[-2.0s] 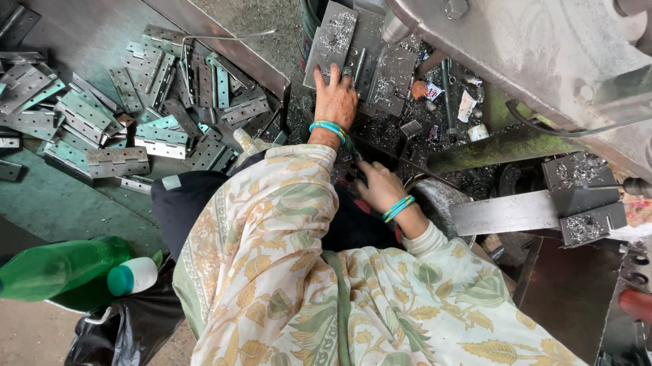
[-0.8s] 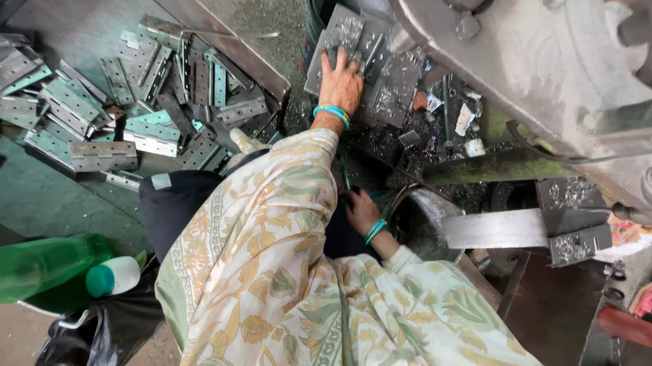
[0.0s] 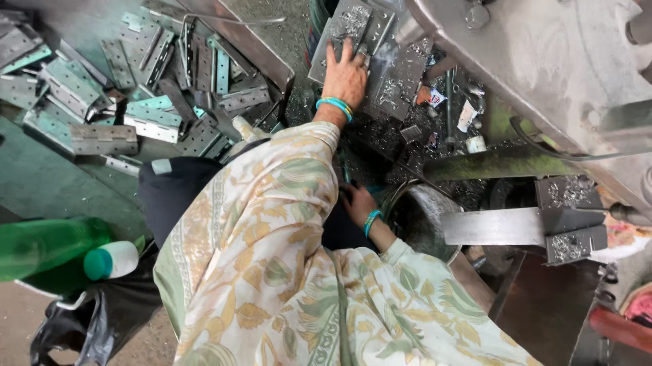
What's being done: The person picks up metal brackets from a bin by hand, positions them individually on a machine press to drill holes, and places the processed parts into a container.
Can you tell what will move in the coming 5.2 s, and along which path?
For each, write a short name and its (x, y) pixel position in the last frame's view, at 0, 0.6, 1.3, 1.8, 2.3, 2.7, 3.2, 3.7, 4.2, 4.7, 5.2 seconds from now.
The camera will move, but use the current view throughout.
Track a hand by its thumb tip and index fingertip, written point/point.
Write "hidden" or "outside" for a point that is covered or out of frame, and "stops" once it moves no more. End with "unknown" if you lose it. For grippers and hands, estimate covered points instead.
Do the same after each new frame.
steel hinge bracket: (246, 99) (246, 99) (246, 99) (246, 99) (241, 94) (237, 92) (277, 61) (369, 86) (365, 73) (366, 70) (367, 67)
press lever with black grip: (348, 190) (351, 174) (350, 174) (350, 176) (350, 175) (354, 175) (358, 175) (359, 174) (358, 172) (349, 190) (345, 195)
left hand: (360, 75)/(362, 62) (230, 105)/(224, 94) (242, 109)/(239, 98) (239, 117)/(232, 101) (243, 115)/(237, 105) (233, 114)/(230, 98) (260, 75)/(277, 34) (362, 124)/(369, 110) (354, 101)/(350, 93) (355, 96)/(353, 87) (357, 94)/(353, 86)
right hand: (346, 199)/(345, 188) (344, 177)/(345, 162) (341, 179)/(343, 162) (342, 180)/(343, 163) (342, 179)/(344, 162) (346, 179)/(348, 162) (349, 177)/(352, 162) (349, 175)/(356, 165) (349, 178)/(356, 152) (345, 198)/(351, 166) (339, 198)/(348, 169)

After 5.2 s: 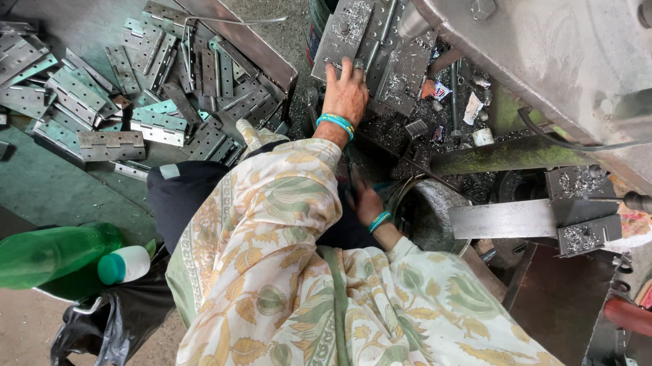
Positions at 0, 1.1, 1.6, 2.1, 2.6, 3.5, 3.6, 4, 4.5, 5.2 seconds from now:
steel hinge bracket: (372, 61) (378, 39) (381, 31) (384, 31) (380, 28) (366, 76) (360, 84) (389, 87) (362, 67) (369, 63)
press lever with black grip: (354, 192) (353, 189) (355, 183) (363, 176) (357, 178) (369, 173) (368, 182) (368, 182) (368, 182) (361, 188)
left hand: (362, 89)/(357, 80) (367, 66)/(362, 59) (365, 68)/(371, 49) (366, 72)/(366, 57) (362, 66)/(363, 49) (359, 100)/(361, 85) (357, 95)/(358, 80) (361, 83)/(357, 64) (358, 97)/(356, 76) (359, 83)/(358, 73)
right hand: (348, 195)/(356, 165) (347, 196)/(349, 178) (355, 183)/(355, 172) (359, 182)/(360, 172) (351, 185)/(349, 176) (358, 166)/(367, 137) (367, 150)/(382, 122) (400, 107)/(411, 92) (369, 130)/(371, 109) (355, 198)/(369, 167)

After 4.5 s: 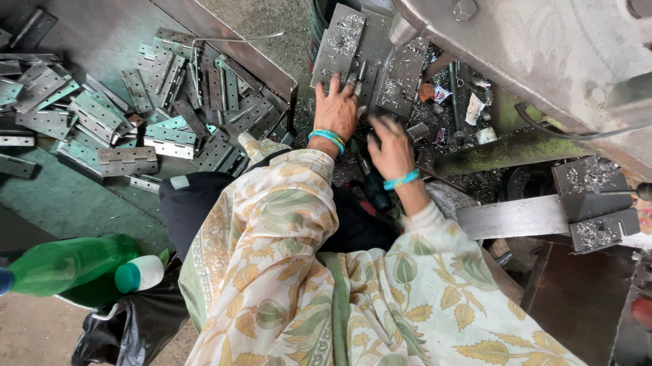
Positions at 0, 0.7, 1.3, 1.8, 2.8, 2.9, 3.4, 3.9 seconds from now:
steel hinge bracket: (361, 79) (368, 75) (368, 72) (369, 73) (370, 59) (372, 61) (369, 55) (376, 63)
press lever with black grip: (373, 186) (366, 195) (369, 184) (375, 181) (360, 195) (366, 191) (362, 193) (368, 194)
left hand: (358, 108)/(355, 88) (359, 94)/(358, 85) (363, 98)/(357, 91) (362, 100)/(357, 92) (361, 92)/(360, 82) (362, 93)/(359, 86) (361, 98)/(361, 80) (359, 99)/(360, 86)
right hand: (370, 138)/(371, 118) (361, 204)/(374, 174) (366, 199)/(374, 163) (371, 190)/(378, 156) (359, 206)/(362, 169) (361, 201)/(365, 163) (358, 199)/(362, 166) (362, 205)/(366, 172)

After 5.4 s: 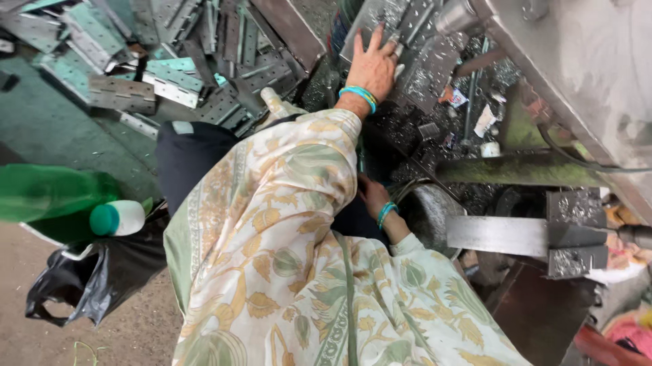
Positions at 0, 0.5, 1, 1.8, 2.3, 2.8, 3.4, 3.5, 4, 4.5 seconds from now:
steel hinge bracket: hidden hidden (262, 77) (276, 53) (399, 71) (392, 59) (394, 52) (397, 49) (399, 43) (400, 43)
press lever with black grip: (362, 186) (377, 170) (373, 175) (376, 173) (379, 168) (376, 167) (366, 175) stops
left hand: (394, 65)/(396, 46) (239, 80)/(233, 66) (264, 98)/(264, 81) (269, 55)/(256, 28) (382, 106)/(387, 91) (375, 90)/(372, 78) (378, 81)/(377, 70) (380, 78)/(378, 68) (379, 73)/(384, 55) (382, 68)/(379, 61)
right hand: (359, 190)/(357, 176) (367, 174)/(369, 156) (363, 177)/(364, 159) (366, 175)/(368, 157) (369, 172)/(373, 154) (367, 171)/(372, 150) (362, 181)/(367, 163) (358, 184)/(364, 168) stops

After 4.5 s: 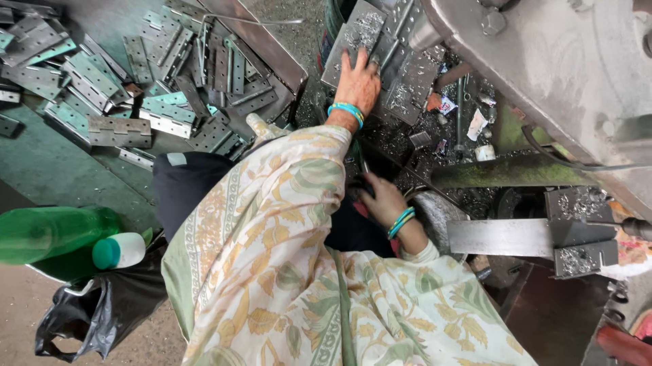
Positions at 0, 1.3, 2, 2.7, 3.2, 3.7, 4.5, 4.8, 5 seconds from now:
steel hinge bracket: (388, 58) (390, 49) (382, 63) (372, 103) (404, 99) (375, 82) (378, 66) (381, 61) (383, 55)
press lever with black grip: (367, 187) (368, 183) (368, 184) (375, 197) (375, 197) (375, 197) (365, 190) (351, 198) (357, 196)
left hand: (373, 83)/(370, 77) (372, 81)/(375, 68) (366, 99)/(368, 82) (363, 113)/(368, 98) (375, 97)/(374, 85) (365, 107)/(363, 92) (363, 92)/(366, 77) (365, 87)/(368, 72) (367, 85)/(370, 73)
right hand: (361, 194)/(363, 178) (363, 189)/(364, 175) (360, 187)/(361, 174) (377, 169)/(386, 145) (415, 116)/(428, 104) (377, 141)/(383, 121) (359, 197)/(366, 164) (349, 208)/(345, 186) (355, 204)/(354, 184)

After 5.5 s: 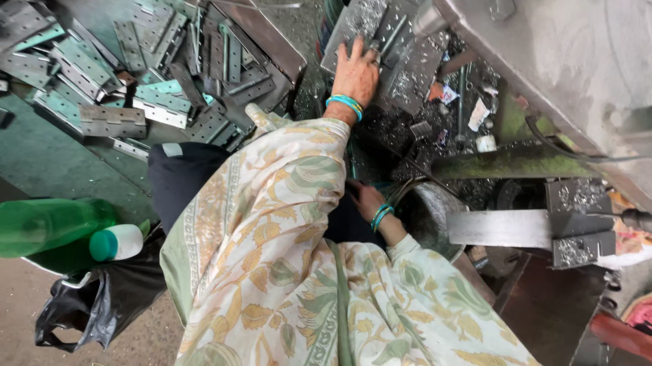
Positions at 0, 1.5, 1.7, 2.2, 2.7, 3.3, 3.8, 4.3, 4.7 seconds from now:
steel hinge bracket: (391, 39) (395, 27) (393, 26) (385, 28) stops
steel hinge bracket: (232, 60) (232, 60) (232, 60) (211, 54) (189, 48) (298, 54) (367, 64) stops
press lever with black grip: (354, 190) (353, 192) (354, 186) (354, 182) (355, 182) (358, 177) (359, 175) (357, 174) (354, 177)
left hand: (375, 71)/(372, 62) (378, 65)/(376, 49) (372, 65)/(370, 45) (224, 83)/(207, 64) (216, 84)/(196, 62) (288, 66)/(269, 31) (356, 92)/(354, 84) (363, 94)/(357, 89) (367, 87)/(360, 82)
right hand: (352, 196)/(348, 180) (346, 191)/(345, 180) (348, 189)/(349, 175) (346, 186)/(347, 166) (348, 185)/(347, 166) (349, 178)/(352, 160) (349, 179)/(353, 162) (351, 178)/(354, 162) (349, 184)/(350, 168)

